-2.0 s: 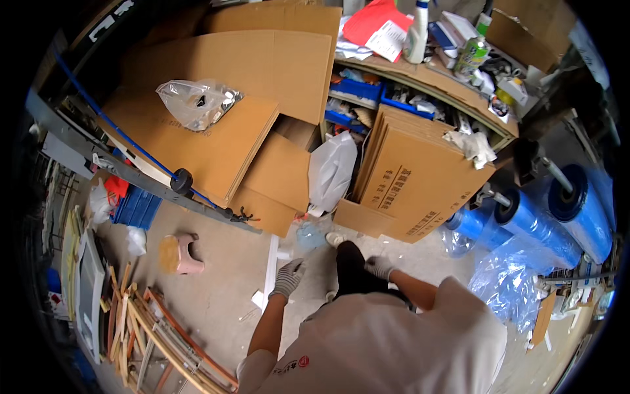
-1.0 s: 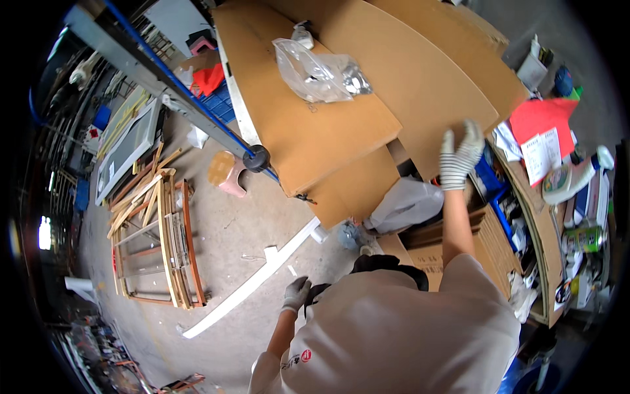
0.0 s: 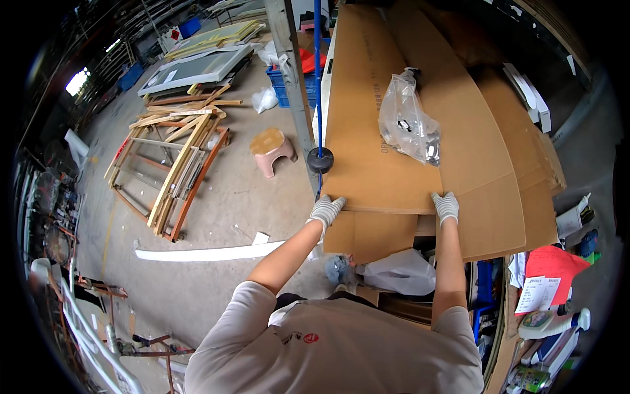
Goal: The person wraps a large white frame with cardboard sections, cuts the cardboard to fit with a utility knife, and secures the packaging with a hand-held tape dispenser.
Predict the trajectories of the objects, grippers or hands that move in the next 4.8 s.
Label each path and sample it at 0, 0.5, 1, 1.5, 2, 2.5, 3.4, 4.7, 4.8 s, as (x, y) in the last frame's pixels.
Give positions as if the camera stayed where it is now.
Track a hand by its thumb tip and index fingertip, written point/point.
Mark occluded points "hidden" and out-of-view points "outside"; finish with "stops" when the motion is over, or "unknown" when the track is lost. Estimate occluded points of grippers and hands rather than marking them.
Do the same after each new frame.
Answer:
long creased cardboard sheet: (372, 118) (372, 123) (375, 115) (382, 124) (402, 119) (318, 205) (212, 379) outside outside
left hand: (345, 199)/(333, 199) (343, 191)/(323, 185) (327, 161)/(322, 158) (362, 167)/(355, 159) (423, 244)/(441, 220) (253, 319)/(258, 318) outside unknown
right hand: (435, 194)/(448, 195) (425, 197)/(436, 198) (425, 192)/(435, 196) (444, 202)/(446, 208) (373, 237)/(363, 246) (302, 340)/(301, 336) (174, 327)/(187, 323) (133, 392)/(130, 383) (133, 393)/(129, 384)

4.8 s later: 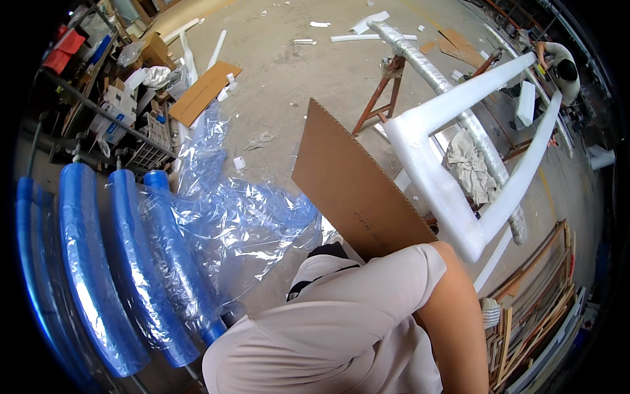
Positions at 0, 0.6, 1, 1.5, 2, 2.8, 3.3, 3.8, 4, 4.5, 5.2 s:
long creased cardboard sheet: (359, 192) (447, 212) (451, 230) (456, 231) (452, 219) (460, 250) (456, 247) (441, 258) (447, 262) (452, 262) (489, 265)
left hand: outside (346, 104)/(335, 97) (367, 125)/(362, 126) (366, 139)/(361, 128) (361, 121)/(356, 116) (355, 113)/(354, 115) (360, 123)/(354, 121) (374, 92)/(387, 84) (398, 83)/(417, 72) (467, 79)/(460, 61) (406, 157)/(419, 164)
right hand: (468, 287)/(476, 304) (484, 250)/(498, 267) (476, 256)/(492, 268) (477, 260)/(494, 272) (477, 257)/(490, 263) (478, 286)/(496, 282) (479, 288)/(494, 287) (478, 293)/(489, 288) (492, 284)/(495, 282) (472, 290)/(487, 287) (473, 274)/(484, 278)

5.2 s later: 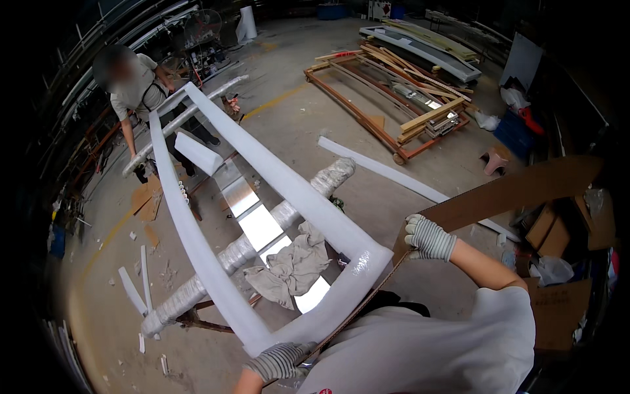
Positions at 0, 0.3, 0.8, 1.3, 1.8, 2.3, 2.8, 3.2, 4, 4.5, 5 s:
long creased cardboard sheet: (402, 246) (397, 285) (366, 324) (386, 345) (364, 386) outside outside outside outside outside (338, 384)
left hand: (309, 366)/(306, 340) (311, 359)/(308, 354) (291, 372)/(263, 343) (345, 378)/(338, 368) outside outside outside outside/(332, 391) outside/(319, 390) outside/(330, 382) (233, 354)/(207, 341)
right hand: (410, 260)/(413, 244) (414, 290)/(415, 277) (392, 317)/(394, 306) (403, 333)/(406, 319) (379, 378)/(385, 369) outside outside/(402, 392) (417, 389)/(424, 378) (399, 387)/(404, 377) (407, 389)/(412, 380) (412, 379)/(418, 371)

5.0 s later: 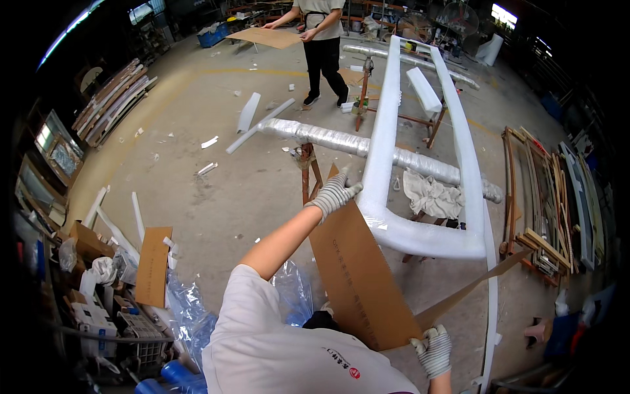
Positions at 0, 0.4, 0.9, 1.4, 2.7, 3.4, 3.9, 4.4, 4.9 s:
long creased cardboard sheet: (372, 291) (367, 287) (369, 287) (367, 282) (411, 348) (398, 341) (407, 339) (397, 330) (401, 322)
small folded cardboard piece: (266, 37) (266, 37) (266, 37) (326, 107) (121, 166) (232, 155) (441, 183) (415, 190) (413, 184)
left hand: (358, 189)/(347, 166) (317, 167)/(301, 145) (320, 104)/(299, 101) (309, 138)/(304, 129) (127, 209)/(120, 220) (201, 208)/(201, 190) (390, 186)/(390, 166) (379, 214)/(371, 205) (375, 197)/(353, 186)
right hand: (411, 344)/(426, 339) (413, 340)/(427, 336) (411, 339)/(424, 335) (411, 337)/(423, 332) (427, 350)/(435, 342) (430, 361)/(440, 356) (430, 364)/(440, 360) (417, 353)/(428, 352) (418, 346)/(430, 347)

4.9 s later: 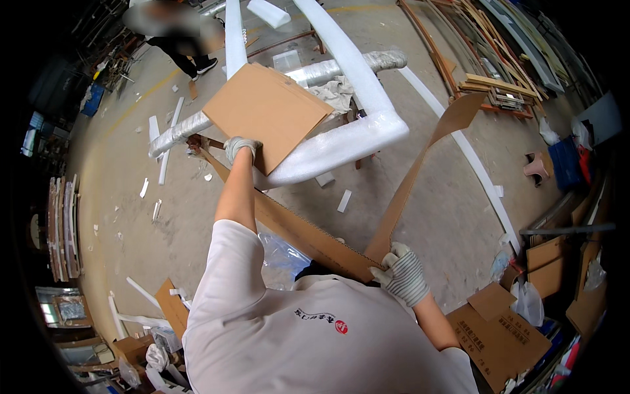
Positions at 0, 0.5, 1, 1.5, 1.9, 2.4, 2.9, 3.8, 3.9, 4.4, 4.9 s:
long creased cardboard sheet: (340, 256) (335, 242) (362, 223) (449, 258) (469, 255) (462, 217) (450, 178) (464, 193) (463, 188) (522, 217) (551, 281)
small folded cardboard piece: (266, 115) (255, 101) (226, 93) (281, 89) (256, 77) (248, 90) (268, 63) (256, 94) (253, 94) (248, 80) (394, 34)
left hand: (262, 143)/(239, 146) (224, 117)/(226, 115) (200, 135)/(210, 129) (243, 125)/(249, 120) (244, 98)/(249, 92) (266, 85)/(267, 85) (329, 51)/(336, 64) (222, 115)/(213, 123) (212, 116)/(209, 123) (211, 103)/(216, 101) (357, 32)/(358, 31)
right hand: (376, 271)/(390, 268) (366, 255)/(386, 253) (404, 218)/(428, 223) (502, 265)/(519, 273) (517, 274)/(530, 282) (532, 246)/(544, 260) (528, 223)/(540, 237) (524, 223)/(537, 232) (524, 221)/(537, 230) (548, 243)/(558, 256) (562, 329)/(556, 342)

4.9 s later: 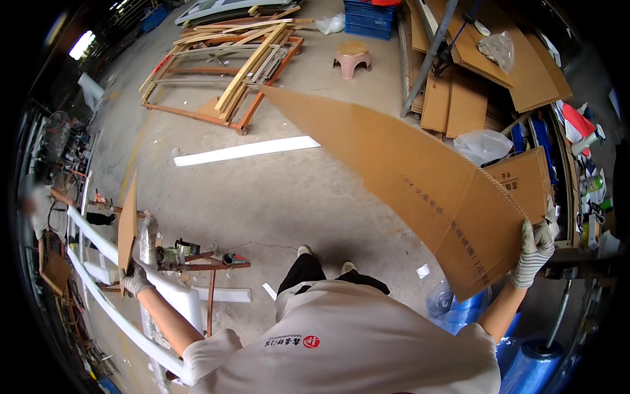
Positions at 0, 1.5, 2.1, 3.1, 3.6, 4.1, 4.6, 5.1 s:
long creased cardboard sheet: (443, 202) (404, 88) (394, 69) (364, 22) (347, 13) (351, 8) outside (288, 9)
small folded cardboard piece: (128, 227) (293, 32) outside outside outside hidden hidden hidden
left hand: (121, 264)/(121, 258) (266, 29)/(267, 31) outside outside (359, 10)/(363, 10) (359, 9)/(368, 12) (325, 14)/(343, 17) (303, 35)/(303, 34)
right hand: (527, 221)/(533, 245) (393, 81)/(394, 84) (354, 68)/(356, 72) (334, 15)/(331, 16) outside outside outside outside

